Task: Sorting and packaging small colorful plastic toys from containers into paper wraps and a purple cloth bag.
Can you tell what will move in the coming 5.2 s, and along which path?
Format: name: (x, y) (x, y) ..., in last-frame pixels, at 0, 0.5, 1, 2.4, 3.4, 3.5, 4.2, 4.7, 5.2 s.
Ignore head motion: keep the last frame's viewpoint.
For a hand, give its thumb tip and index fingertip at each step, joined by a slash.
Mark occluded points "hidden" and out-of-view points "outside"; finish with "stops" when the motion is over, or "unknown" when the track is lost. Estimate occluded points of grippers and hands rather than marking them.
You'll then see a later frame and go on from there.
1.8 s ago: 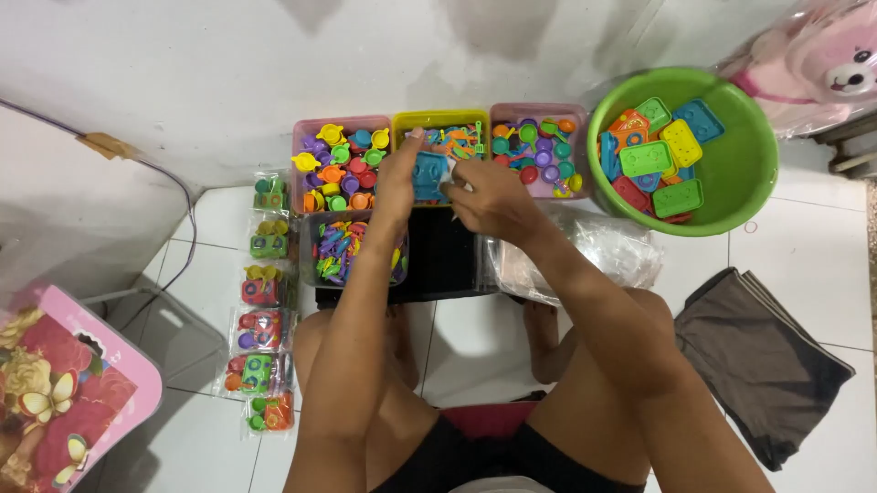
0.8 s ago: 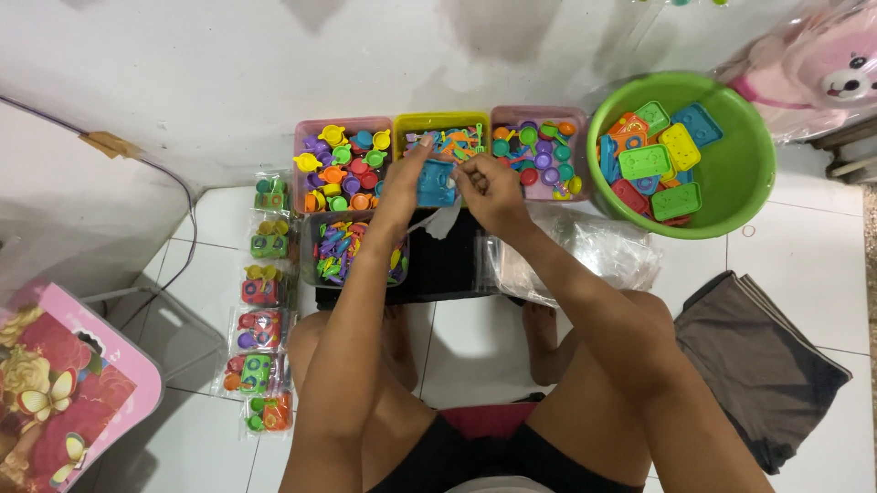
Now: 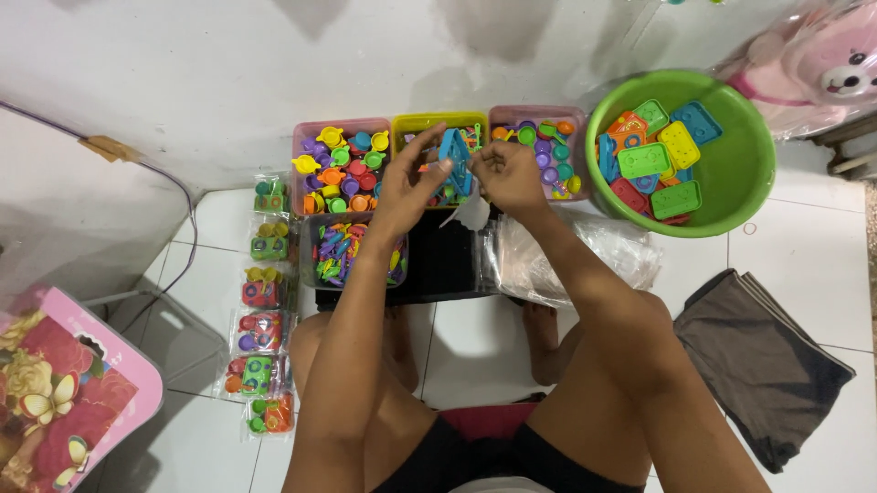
blue toy stove: (456, 162) (447, 167) (461, 189) (467, 221) (440, 261) stops
purple and white cloth: (469, 211) (455, 219) (458, 215) (505, 155) (469, 191) (473, 177) (416, 154) (408, 157) (450, 151)
left hand: (450, 164)/(444, 125) (446, 154)/(441, 130) (454, 153)/(454, 143) (484, 237)/(459, 211) (460, 183)/(476, 176) (434, 158)/(492, 155) (401, 140)/(399, 146) (410, 153)/(399, 145) (443, 142)/(447, 149)
right hand: (475, 161)/(472, 166) (459, 175)/(457, 169) (464, 161)/(467, 150) (540, 126)/(537, 121) (505, 161)/(508, 119) (510, 156)/(516, 112) (529, 189)/(530, 190) (526, 160)/(528, 158) (471, 132)/(460, 134)

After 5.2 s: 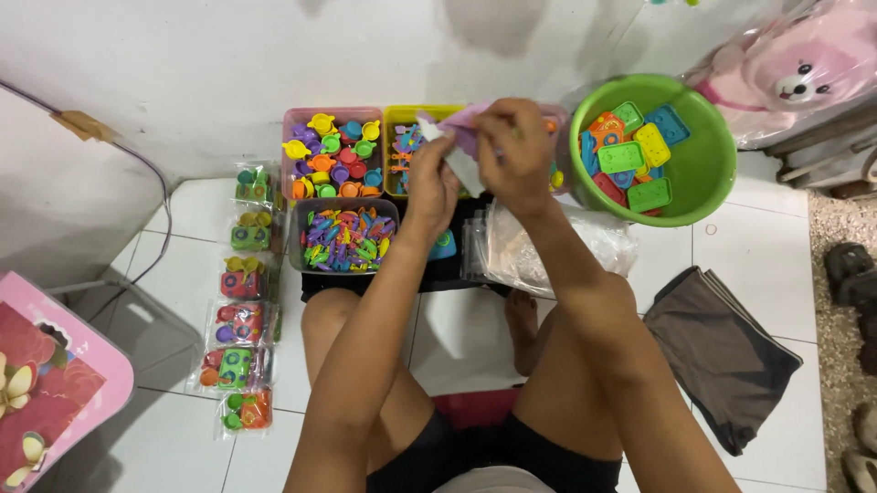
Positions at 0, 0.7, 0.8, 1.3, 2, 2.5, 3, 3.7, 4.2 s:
purple and white cloth: (459, 141) (452, 116) (462, 135) (462, 124) (455, 137) (463, 142) (467, 134) (469, 141) (472, 135)
left hand: (451, 133)/(454, 140) (450, 110)/(446, 110) (450, 115)/(451, 115) (448, 117)/(440, 113) (424, 117)/(441, 119) (458, 144)/(457, 128) (466, 138)/(467, 131) (464, 135)/(467, 125) (467, 127)/(463, 120)
right hand: (482, 123)/(472, 123) (499, 114)/(489, 104) (492, 127)/(492, 127) (493, 130)/(499, 105) (486, 123)/(500, 105) (482, 130)/(498, 108) (489, 118)/(495, 110) (492, 119)/(499, 103) (499, 113)/(505, 110)

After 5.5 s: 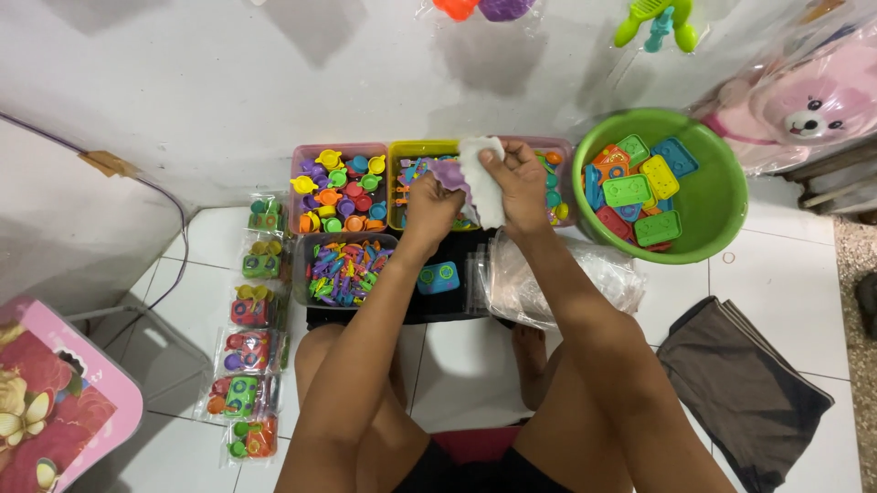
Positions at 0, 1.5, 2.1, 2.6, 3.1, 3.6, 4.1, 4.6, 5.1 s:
purple and white cloth: (470, 178) (453, 160) (447, 168) (443, 161) (446, 161) (451, 192) (450, 163) (443, 161) (452, 171)
small red toy pan: hidden hidden hidden hidden (457, 149) (476, 173) (463, 171) (449, 168) (462, 166)
left hand: (464, 193)/(470, 178) (456, 158)/(447, 156) (437, 148)/(441, 157) (446, 152)/(438, 153) (444, 153)/(445, 157) (464, 176)/(458, 184) (461, 164)/(447, 151) (440, 166)/(442, 158) (451, 166)/(455, 164)
right hand: (482, 150)/(496, 146) (462, 176)/(470, 156) (466, 186)/(469, 180) (491, 151)/(488, 144) (471, 166)/(470, 159) (473, 187)/(471, 174) (467, 177)/(467, 176) (462, 172)/(456, 174) (477, 170)/(473, 163)

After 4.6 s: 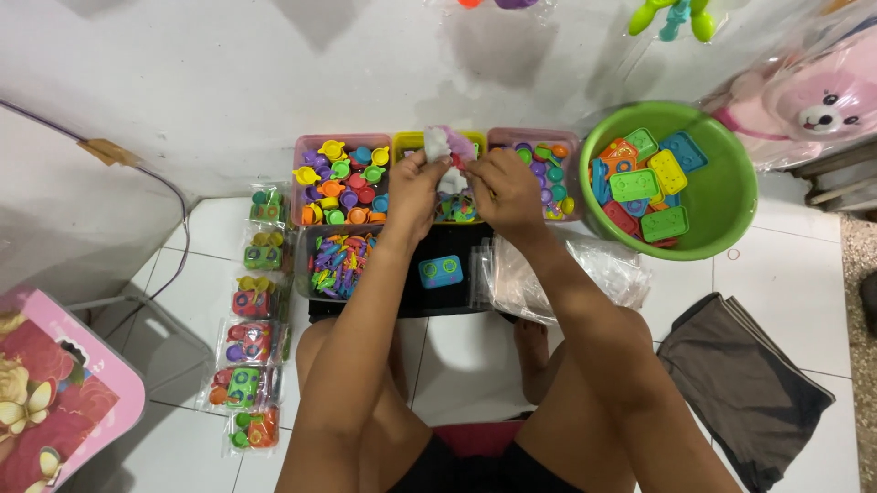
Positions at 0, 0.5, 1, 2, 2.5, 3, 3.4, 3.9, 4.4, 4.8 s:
purple and white cloth: (449, 153) (459, 164) (441, 139) (458, 170) (467, 167) (449, 154) (439, 157) (457, 180) (445, 151) (459, 144)
small red toy pan: (456, 160) (468, 159) (469, 145) (477, 181) hidden hidden hidden hidden hidden hidden
left hand: (446, 158)/(449, 151) (458, 159)/(462, 156) (391, 135)/(428, 137) (453, 168)/(450, 182) (454, 177)/(468, 157) (440, 155)/(449, 166) (440, 160)/(442, 165) (447, 195)/(448, 190) (447, 153)/(449, 161) (462, 163)/(456, 158)
right hand: (469, 165)/(463, 167) (484, 163)/(480, 156) (485, 155)/(485, 151) (478, 182)/(477, 180) (476, 179)/(472, 176) (463, 169)/(460, 165) (462, 174)/(460, 174) (461, 185)/(465, 190) (470, 174)/(468, 174) (470, 176)/(470, 174)

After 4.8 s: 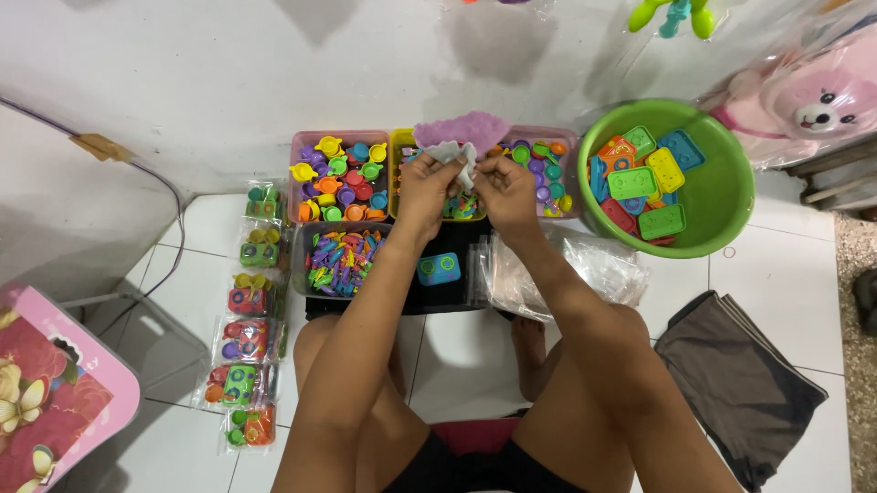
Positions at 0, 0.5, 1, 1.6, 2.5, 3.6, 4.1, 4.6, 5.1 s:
purple and white cloth: (462, 140) (458, 150) (468, 148) (463, 181) (461, 175) (459, 156) (451, 152) (407, 140) (395, 144)
small red toy pan: hidden hidden (464, 158) (468, 149) (475, 137) hidden hidden (461, 193) (434, 254)
left hand: (465, 159)/(459, 153) (462, 157)/(463, 151) (464, 170)/(464, 150) (448, 193)/(470, 176) (459, 164)/(469, 166) (473, 155)/(468, 162) (466, 149)/(462, 163) (355, 125)/(365, 122) (332, 127)/(356, 114)
right hand: (473, 172)/(473, 170) (470, 182)/(466, 182) (477, 185)/(477, 185) (478, 179)/(474, 175) (481, 162)/(484, 150) (484, 166)/(481, 163) (472, 174)/(470, 171) (467, 186)/(465, 181) (435, 243)/(441, 245)

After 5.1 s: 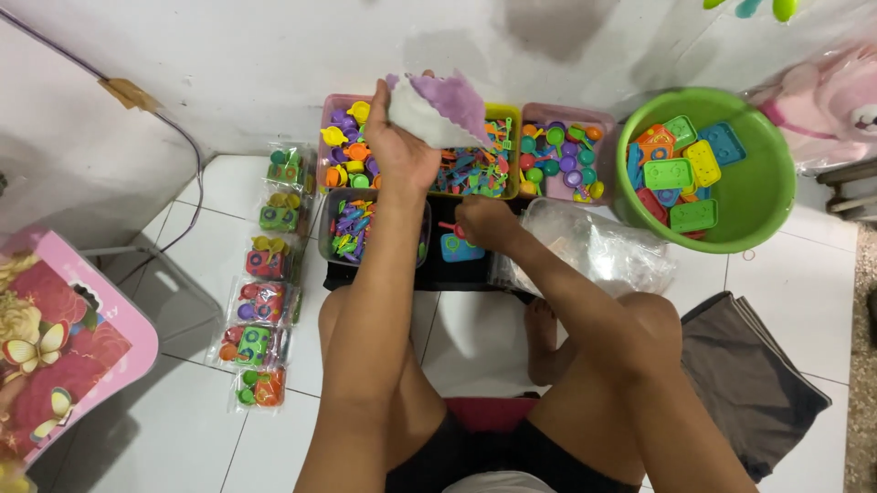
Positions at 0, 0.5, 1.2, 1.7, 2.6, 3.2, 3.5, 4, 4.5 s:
purple and white cloth: (438, 110) (495, 129) (524, 162) (408, 119) (428, 95) (452, 104) (451, 120) (479, 141) (496, 140)
left hand: (376, 86)/(402, 74) (430, 102)/(456, 114) (502, 174)/(509, 167) (399, 98)/(386, 110) (373, 104)/(400, 79) (405, 103)/(424, 85) (436, 103)/(454, 110) (454, 96)/(472, 100) (465, 106)/(482, 113)
right hand: (460, 219)/(466, 221) (537, 134)/(515, 126) (554, 125)/(545, 117) (515, 153)/(515, 144) (487, 157)/(493, 160) (490, 156)/(488, 142) (509, 138)/(515, 135) (549, 108)/(563, 102) (530, 124)/(544, 111)

